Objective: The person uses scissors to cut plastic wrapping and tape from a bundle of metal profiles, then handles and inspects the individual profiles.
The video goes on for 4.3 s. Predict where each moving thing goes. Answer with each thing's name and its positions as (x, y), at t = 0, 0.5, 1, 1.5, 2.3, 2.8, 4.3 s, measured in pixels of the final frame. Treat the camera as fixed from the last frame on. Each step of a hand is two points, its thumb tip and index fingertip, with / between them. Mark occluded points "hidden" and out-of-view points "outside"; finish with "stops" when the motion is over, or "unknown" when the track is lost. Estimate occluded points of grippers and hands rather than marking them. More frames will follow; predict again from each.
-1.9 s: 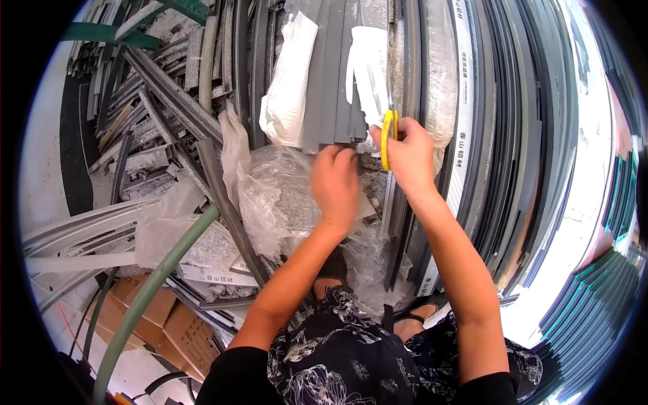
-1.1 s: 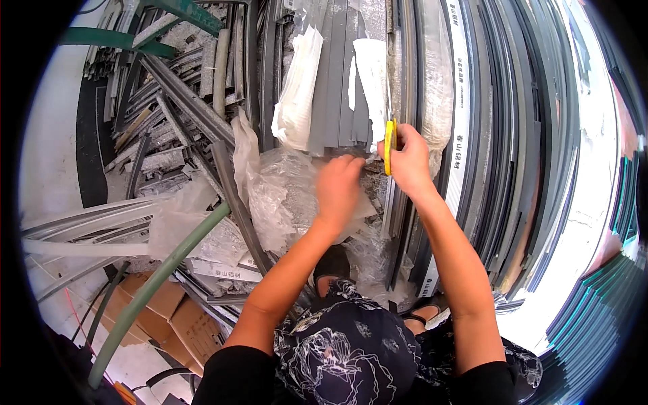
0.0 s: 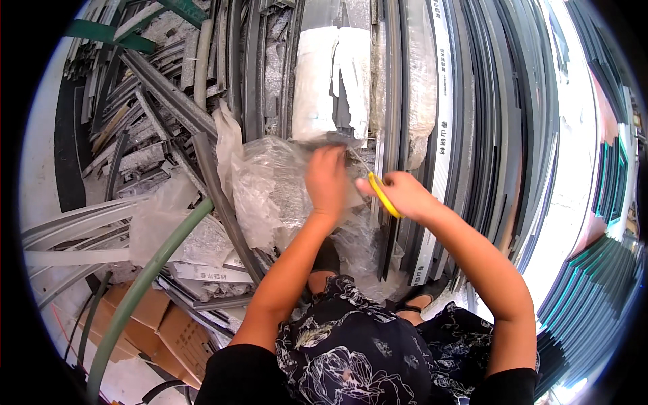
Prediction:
yellow-handled scissors: (375, 184) (384, 178) (372, 173) (369, 202) (440, 176) (400, 134) (374, 86)
left hand: (340, 157)/(341, 148) (329, 164)/(334, 158) (330, 164)/(334, 156) (361, 139)/(343, 138) (396, 137)/(396, 137) (352, 123)/(328, 129) (284, 85)/(277, 76)
right hand: (359, 185)/(388, 200) (367, 175)/(386, 193) (358, 167)/(378, 194) (356, 197)/(365, 216) (431, 166)/(423, 181) (387, 130)/(399, 147) (386, 107)/(392, 100)

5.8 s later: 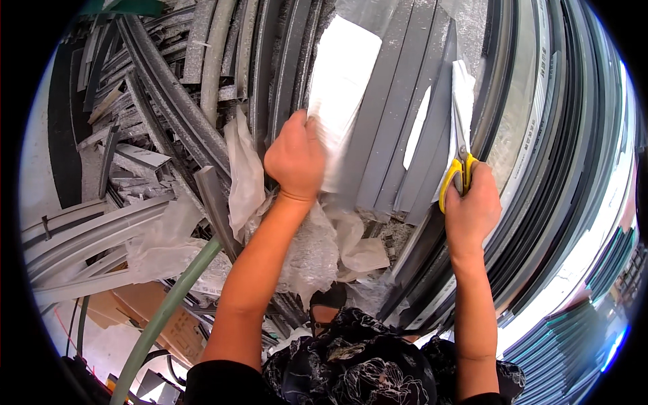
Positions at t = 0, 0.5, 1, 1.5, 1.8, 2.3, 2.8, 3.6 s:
yellow-handled scissors: (459, 160) (459, 161) (457, 162) (447, 150) (444, 149) (510, 289) (438, 305) (442, 317)
bundle of grey profiles in white wrapping: (390, 116) (392, 116) (392, 115) (383, 111) (377, 102) (365, 83) (408, 125) (408, 125)
long plain grey metal profile: hidden hidden hidden hidden hidden (450, 250) (450, 250) (472, 252)
left hand: (311, 120)/(302, 111) (310, 119)/(301, 111) (311, 120)/(302, 112) (303, 117)/(292, 109) (303, 109)/(293, 102) (299, 97)/(290, 87) (416, 258)/(397, 240) (451, 307)/(462, 296)
right hand: (453, 178)/(470, 169) (452, 177)/(470, 168) (451, 177)/(468, 169) (448, 171)/(462, 172) (448, 165)/(463, 163) (508, 300)/(513, 298) (433, 315)/(436, 308) (437, 322)/(440, 315)

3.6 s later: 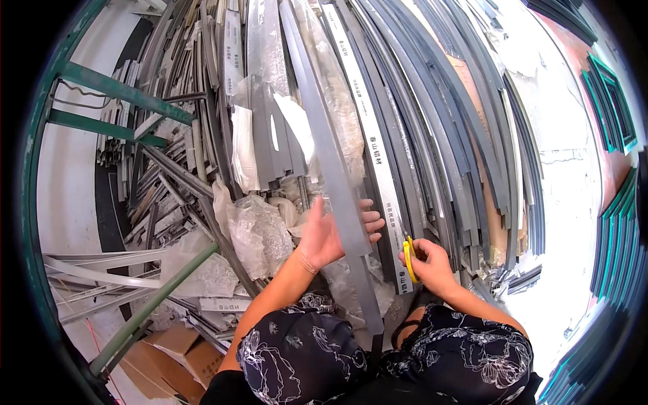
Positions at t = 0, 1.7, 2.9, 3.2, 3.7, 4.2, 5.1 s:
yellow-handled scissors: (408, 253) (408, 250) (410, 246) (402, 244) (409, 252) (420, 261) (411, 268)
long plain grey metal profile: (331, 162) (318, 171) (331, 167) (331, 167) (331, 167) (331, 167) hidden
metal profile with yellow tape: hidden hidden (365, 188) (359, 182) (353, 187) (336, 136) (336, 136)
long profile with white printed film: (375, 147) (375, 147) (375, 147) (375, 147) (375, 147) (374, 150) (354, 128)
left hand: (332, 196)/(370, 202) (334, 201)/(320, 184) (363, 258)/(364, 258) (364, 255)/(366, 256) (352, 245)/(359, 239) (390, 242)/(379, 236) (387, 235)/(385, 231)
right hand: (402, 257)/(408, 254) (408, 258)/(410, 250) (409, 252)/(411, 244) (401, 249)/(404, 241) (408, 258)/(409, 251) (418, 268)/(420, 260) (408, 279)/(419, 270)

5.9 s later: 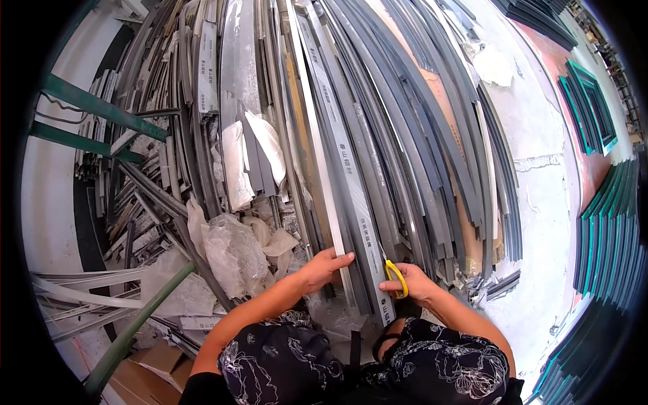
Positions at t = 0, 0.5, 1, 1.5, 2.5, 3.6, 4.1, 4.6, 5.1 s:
yellow-handled scissors: (394, 277) (398, 284) (358, 292) (395, 278) (468, 338) (461, 342) stops
long profile with white printed film: (319, 157) (318, 164) hidden hidden hidden (331, 138) (331, 138) hidden hidden
grey profile with white printed film: (349, 177) (346, 181) (336, 188) (330, 192) (308, 162) (546, 237) (542, 243) (553, 241) (553, 241)
grey metal profile: hidden hidden hidden hidden hidden hidden (359, 176) (345, 174) (356, 172)
left hand: (352, 255)/(358, 252) (346, 250)/(342, 239) (306, 218)/(323, 222) (303, 181)/(330, 188) (265, 151)/(288, 154) (430, 245)/(422, 234) (364, 224)/(379, 215) (332, 226)/(344, 219) (337, 233)/(356, 219)
right hand: (381, 285)/(383, 278) (382, 293)/(373, 282) (339, 301)/(344, 294) (377, 282)/(388, 278) (459, 339)/(458, 345) (501, 300)/(521, 296) (489, 329)/(507, 323) (400, 279)/(403, 268) (366, 260)/(360, 251)

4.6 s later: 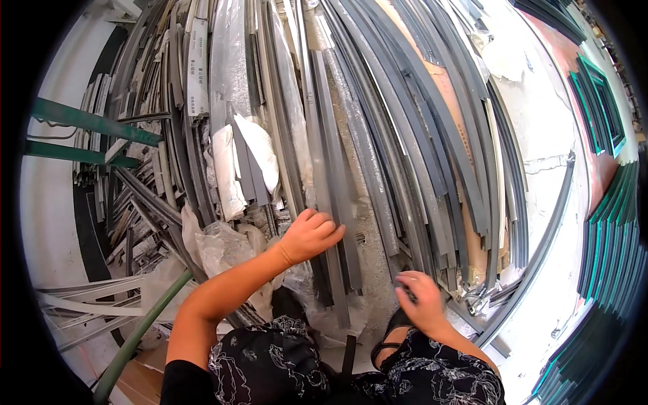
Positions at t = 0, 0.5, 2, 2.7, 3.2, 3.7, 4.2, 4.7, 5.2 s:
grey metal profile: (341, 182) (352, 184) (382, 192) (523, 280) (536, 268) (541, 285) stops
grey profile with white printed film: hidden hidden hidden hidden (325, 193) (324, 191) (340, 191) (358, 179) (351, 214)
left hand: (329, 236)/(341, 230) (333, 246)/(353, 233) (307, 225)/(320, 212) (311, 226)/(322, 218) (329, 228)/(336, 223) (334, 228)/(342, 221) (309, 230)/(316, 222) (314, 226)/(325, 220) (339, 213)/(334, 214)
right hand: (399, 292)/(402, 280) (364, 274)/(358, 262) (382, 247)/(374, 249) (484, 342)/(493, 343) (493, 322)/(508, 317) (397, 252)/(418, 223) (356, 274)/(369, 241) (386, 263)/(386, 240) (356, 277)/(377, 236)

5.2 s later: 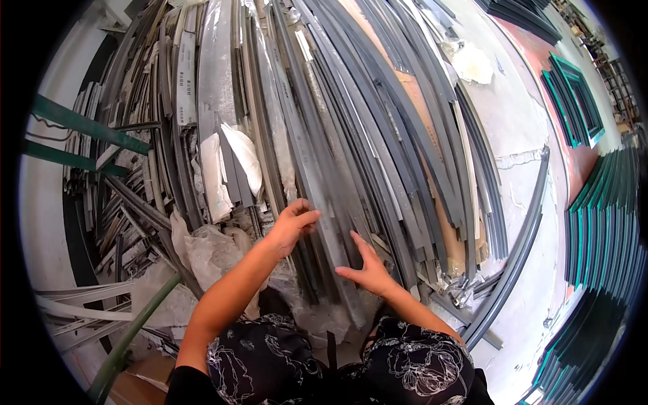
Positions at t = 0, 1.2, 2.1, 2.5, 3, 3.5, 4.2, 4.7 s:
grey profile with white printed film: (324, 202) (522, 275) (527, 260) stops
short profile with white printed film: hidden hidden (367, 184) (371, 181) (349, 182) (316, 165) (316, 165) (307, 183)
short profile with white printed film: hidden hidden hidden hidden (355, 184) (321, 176) (285, 196) (284, 204)
left hand: (318, 212)/(313, 213) (329, 246)/(329, 245) (368, 231)/(376, 215) (353, 229)/(360, 210) (357, 202)/(359, 204) (324, 187)/(342, 191) (277, 186)/(283, 188) (269, 173)/(290, 174)
right hand: (337, 272)/(355, 233) (481, 323)/(498, 326) (387, 289)/(407, 266) (394, 284)/(407, 260) (381, 297)/(377, 282) (373, 293)/(390, 262) (402, 275)/(392, 273) (385, 305)/(381, 288)

